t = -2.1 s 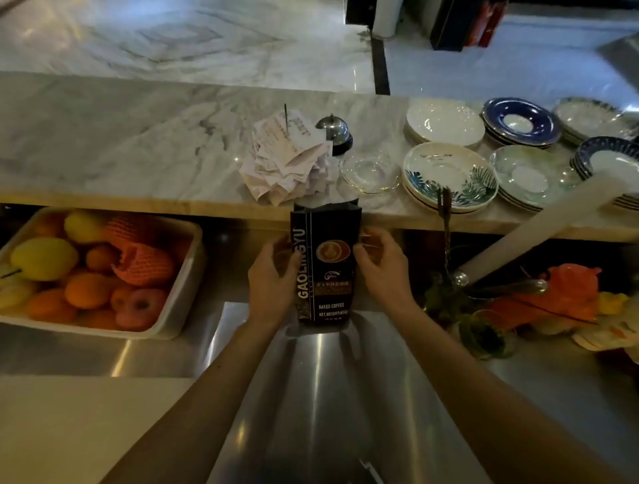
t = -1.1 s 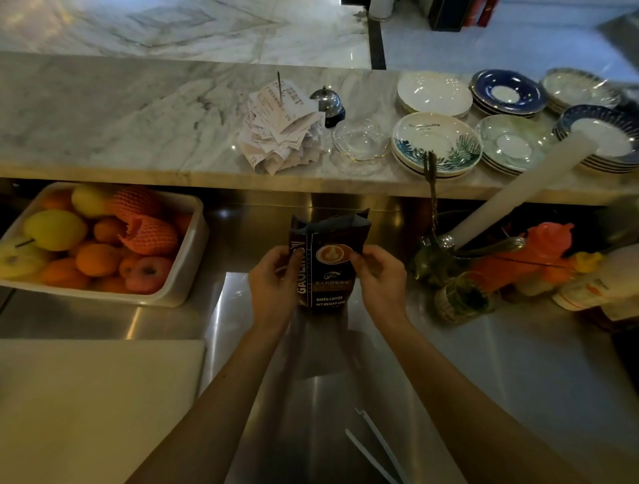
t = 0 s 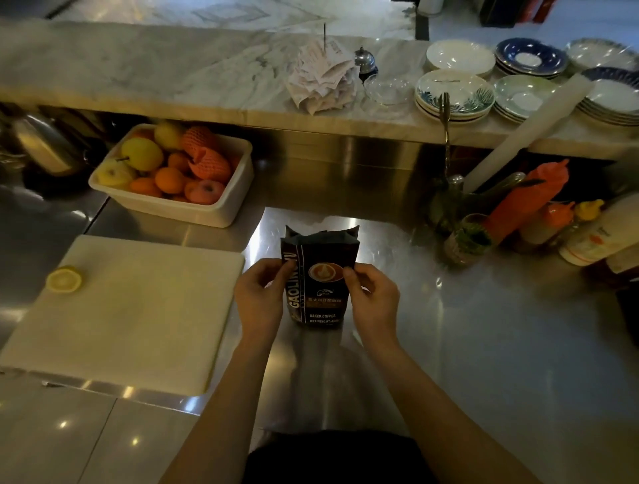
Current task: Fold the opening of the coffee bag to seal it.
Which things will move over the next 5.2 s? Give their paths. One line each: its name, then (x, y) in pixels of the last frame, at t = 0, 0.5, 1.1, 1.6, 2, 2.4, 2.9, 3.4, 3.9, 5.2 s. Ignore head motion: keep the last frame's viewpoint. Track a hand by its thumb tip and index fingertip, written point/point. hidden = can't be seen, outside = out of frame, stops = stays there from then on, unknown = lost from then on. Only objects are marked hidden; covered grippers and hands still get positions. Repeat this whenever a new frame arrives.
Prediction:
black coffee bag: (319, 280) (311, 286) (313, 286) (315, 287) (311, 293) (308, 298) (313, 301) (317, 300) (315, 300) (315, 307)
left hand: (291, 264)/(292, 265) (293, 266)/(282, 245) (305, 247)/(298, 253) (314, 239)/(301, 255) (293, 245)/(292, 267) (285, 250)/(286, 273) (312, 259)/(310, 270) (302, 265)/(311, 262) (292, 266)/(303, 258) (301, 284)/(298, 279)
right hand: (349, 269)/(346, 268) (337, 268)/(344, 261) (331, 252)/(338, 249) (336, 239)/(340, 249) (338, 247)/(340, 248) (338, 250)/(334, 258) (359, 248)/(350, 264) (338, 267)/(335, 259) (345, 271)/(345, 275) (358, 284)/(339, 281)

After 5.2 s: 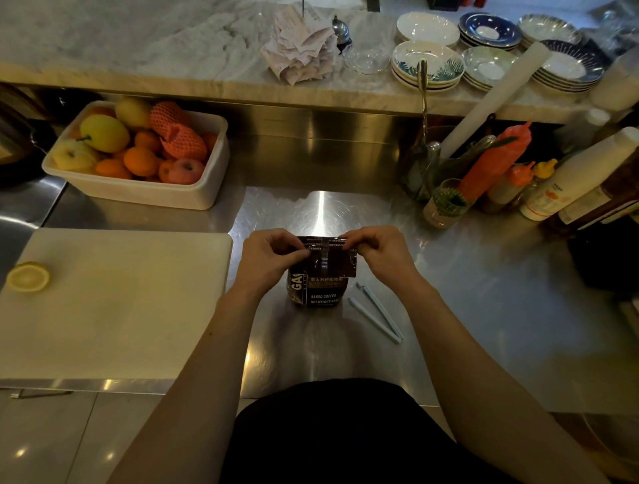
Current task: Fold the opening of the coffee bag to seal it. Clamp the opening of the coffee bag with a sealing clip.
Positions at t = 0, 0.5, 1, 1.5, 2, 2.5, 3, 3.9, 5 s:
light blue sealing clip: (377, 314) (377, 314) (377, 314) (377, 314) (377, 314) (377, 314) (377, 314) (380, 313) (346, 247)
left hand: (305, 252)/(301, 247) (314, 250)/(317, 242) (317, 247)/(317, 244) (306, 243)/(312, 242) (301, 249)/(306, 243) (297, 261)/(299, 256) (304, 264)/(305, 247) stops
right hand: (358, 248)/(342, 244) (326, 243)/(323, 244) (326, 241)/(327, 245) (338, 244)/(335, 245) (338, 248)/(335, 243) (341, 255)/(339, 249) (344, 262)/(342, 259) (391, 339)/(390, 330) (368, 265)/(365, 257)

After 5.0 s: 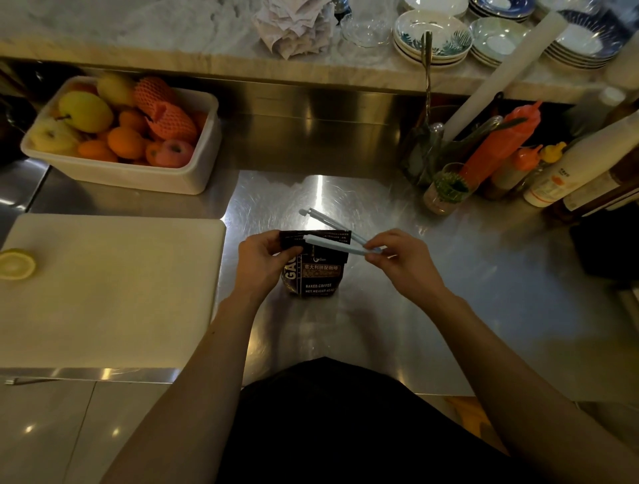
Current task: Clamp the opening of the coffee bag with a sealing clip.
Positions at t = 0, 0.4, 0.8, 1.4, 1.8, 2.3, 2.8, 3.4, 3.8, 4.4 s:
light blue sealing clip: (341, 237) (315, 241) (310, 243) stops
right hand: (365, 254)/(362, 245) (347, 245)/(352, 232) (344, 246)/(346, 230) (338, 246)/(340, 231) (339, 246)/(342, 231) (342, 244)/(343, 231) (344, 245)/(344, 235) (345, 246)/(345, 235) (344, 245)/(344, 234) (322, 248)/(319, 237)

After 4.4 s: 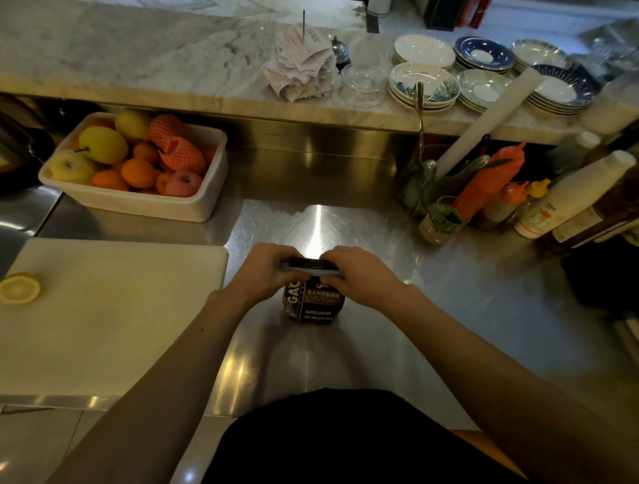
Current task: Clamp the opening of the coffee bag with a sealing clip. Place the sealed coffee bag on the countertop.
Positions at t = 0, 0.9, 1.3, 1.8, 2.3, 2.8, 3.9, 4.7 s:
black coffee bag: (313, 292) (310, 284) (306, 287) (305, 292) (306, 302) outside hidden hidden
light blue sealing clip: (310, 269) (306, 262) (306, 267) (304, 276) (293, 285) outside hidden hidden
left hand: (306, 275)/(305, 264) (296, 269)/(292, 259) (294, 274)/(294, 261) (283, 281)/(281, 271) (270, 302)/(258, 292) outside unknown
right hand: (322, 275)/(319, 265) (354, 259)/(347, 257) (338, 267)/(336, 257) (341, 278)/(338, 269) (333, 267)/(329, 258) outside unknown

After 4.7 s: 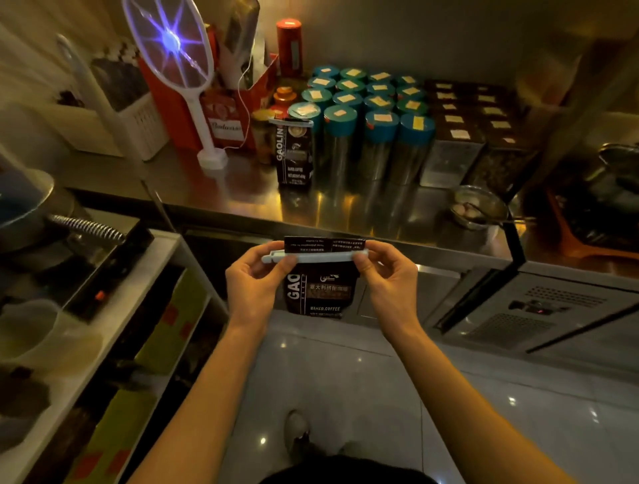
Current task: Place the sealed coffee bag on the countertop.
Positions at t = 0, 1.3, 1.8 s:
black coffee bag: (321, 278) (293, 158) (291, 163)
light blue sealing clip: (316, 256) (291, 147) (291, 148)
left hand: (294, 255)/(283, 242) (278, 145)/(274, 143) (280, 152)/(273, 151)
right hand: (356, 254)/(358, 245) (310, 144)/(312, 143) (303, 153)/(311, 151)

